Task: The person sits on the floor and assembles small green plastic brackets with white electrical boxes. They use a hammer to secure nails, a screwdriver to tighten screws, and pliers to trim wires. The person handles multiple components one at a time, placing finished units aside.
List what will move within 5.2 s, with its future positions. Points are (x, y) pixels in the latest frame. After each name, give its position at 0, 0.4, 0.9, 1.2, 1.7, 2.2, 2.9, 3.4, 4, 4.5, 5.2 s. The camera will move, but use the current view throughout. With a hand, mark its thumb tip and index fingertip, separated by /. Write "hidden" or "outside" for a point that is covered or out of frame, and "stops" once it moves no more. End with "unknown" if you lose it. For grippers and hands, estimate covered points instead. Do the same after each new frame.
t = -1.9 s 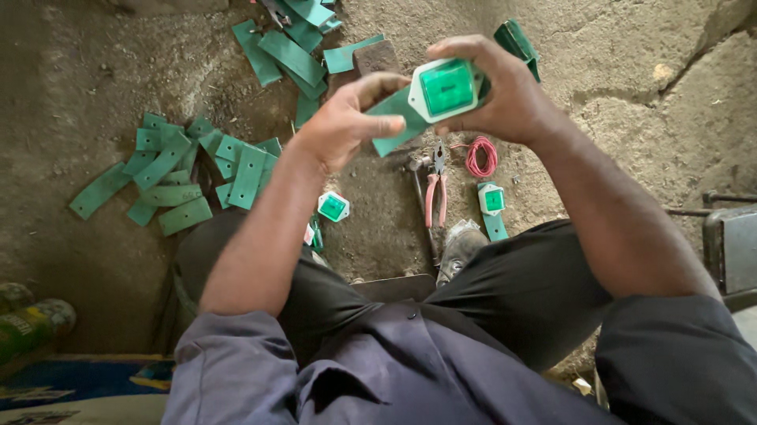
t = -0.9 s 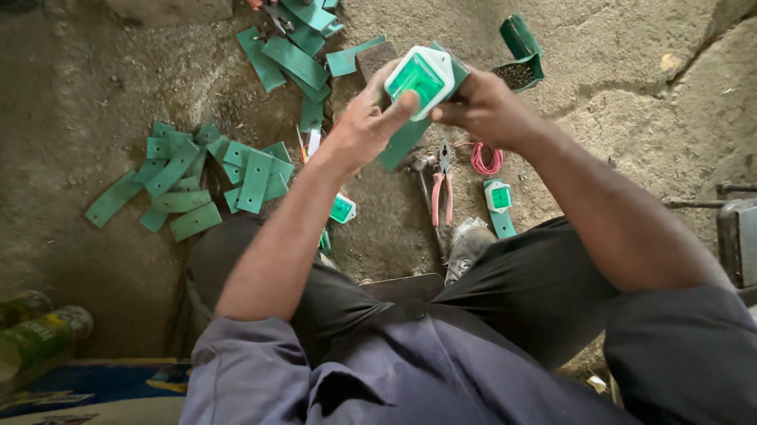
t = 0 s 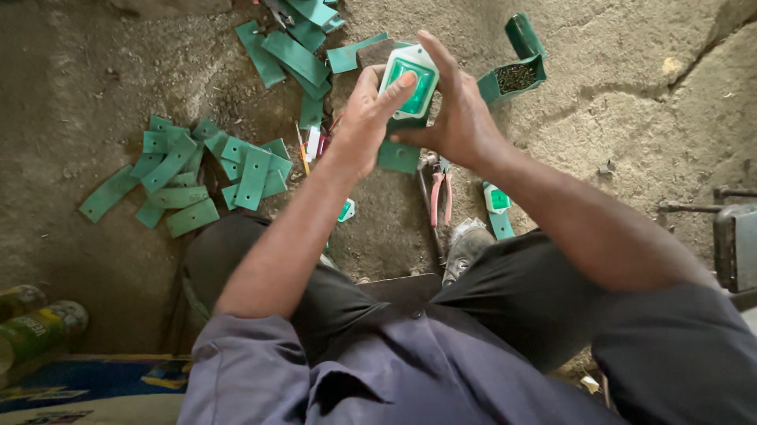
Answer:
green and white box with green bracket strip: (408, 94) (417, 95) (416, 91) (414, 88) (415, 88) (417, 86) (416, 86) (417, 86) (417, 84) (380, 120) (376, 138)
left hand: (407, 78)/(405, 72) (416, 87)/(413, 66) (418, 85)/(415, 61) (420, 89)/(416, 58) (420, 91)/(417, 56) (422, 92)/(418, 55) (420, 89)/(416, 57) (423, 91)/(417, 56) (427, 95)/(418, 54) (392, 124)/(387, 109) (383, 137)/(382, 133)
right hand: (394, 140)/(425, 32) (405, 126)/(429, 34) (409, 125)/(429, 29) (410, 127)/(428, 25) (407, 128)/(429, 22) (409, 125)/(430, 19) (409, 126)/(430, 25) (411, 125)/(433, 26) (404, 121)/(436, 22) (523, 70)/(523, 67) (529, 80)/(528, 77)

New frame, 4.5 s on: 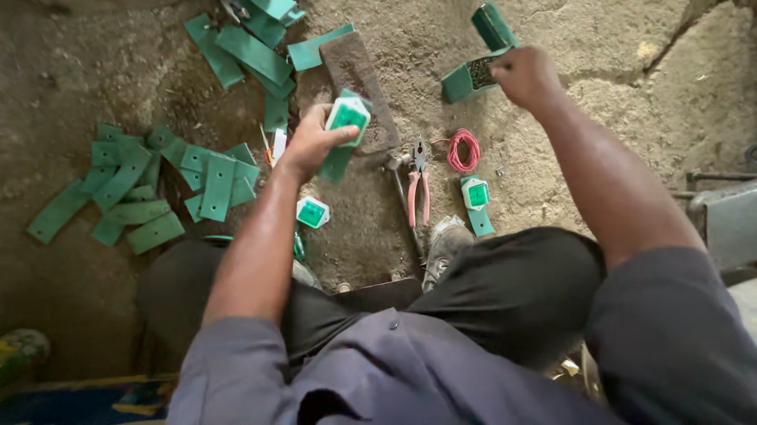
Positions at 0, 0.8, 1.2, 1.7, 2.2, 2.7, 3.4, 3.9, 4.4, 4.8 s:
green and white box with green bracket strip: (345, 126) (345, 143) (338, 143) (340, 144) (340, 144) (350, 149) (343, 137) (346, 135) stops
left hand: (357, 130)/(352, 114) (351, 142)/(350, 136) (348, 144)/(347, 138) (347, 142)/(347, 134) (350, 142)/(349, 135) (355, 150)/(341, 146) (354, 137)/(349, 128) (355, 135)/(350, 124) (357, 131)/(354, 123) (360, 134)/(357, 127)
right hand: (490, 66)/(491, 62) (498, 74)/(497, 71) (491, 81)/(490, 73) (490, 73)/(489, 69) (478, 66)/(481, 61) (383, 133)/(391, 134) (371, 122)/(368, 118) (375, 120)/(371, 115) (376, 68)/(378, 73) (387, 4)/(385, 3)

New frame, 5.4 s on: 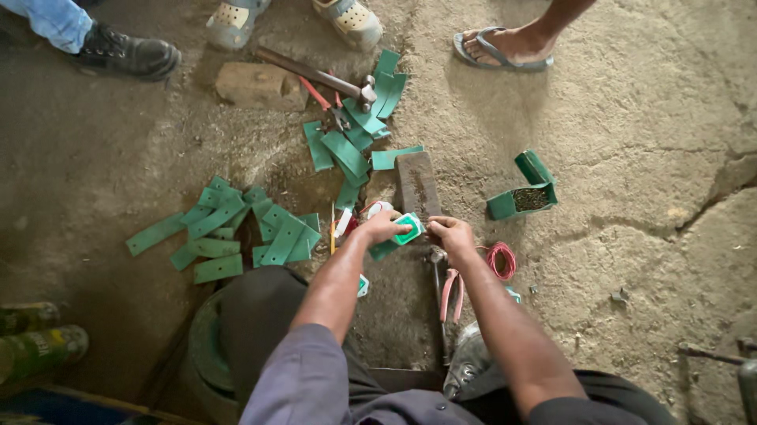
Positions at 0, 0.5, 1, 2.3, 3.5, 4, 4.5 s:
pink-handled pliers: (452, 287) (452, 287) (452, 287) (452, 287) (452, 287) (466, 273) (471, 271)
right hand: (431, 224)/(428, 220) (432, 222)/(429, 216) (429, 223)/(428, 218) (426, 224)/(421, 216) (452, 264)/(460, 260) (449, 282)/(458, 271) (440, 300)/(448, 297)

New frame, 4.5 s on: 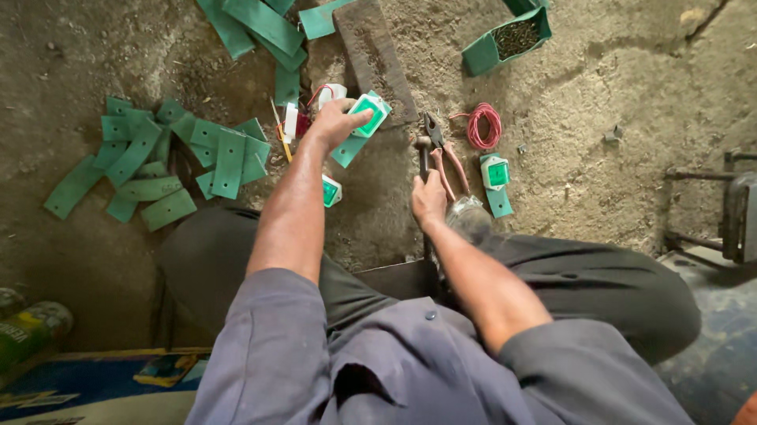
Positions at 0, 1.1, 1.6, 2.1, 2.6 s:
small dark-handled hammer: (425, 187) (387, 117) (385, 105) (392, 103) (373, 109)
right hand: (419, 178)/(428, 172) (402, 127)/(402, 95) (406, 121)/(408, 86) (407, 119)/(413, 85) (394, 116)/(396, 79)

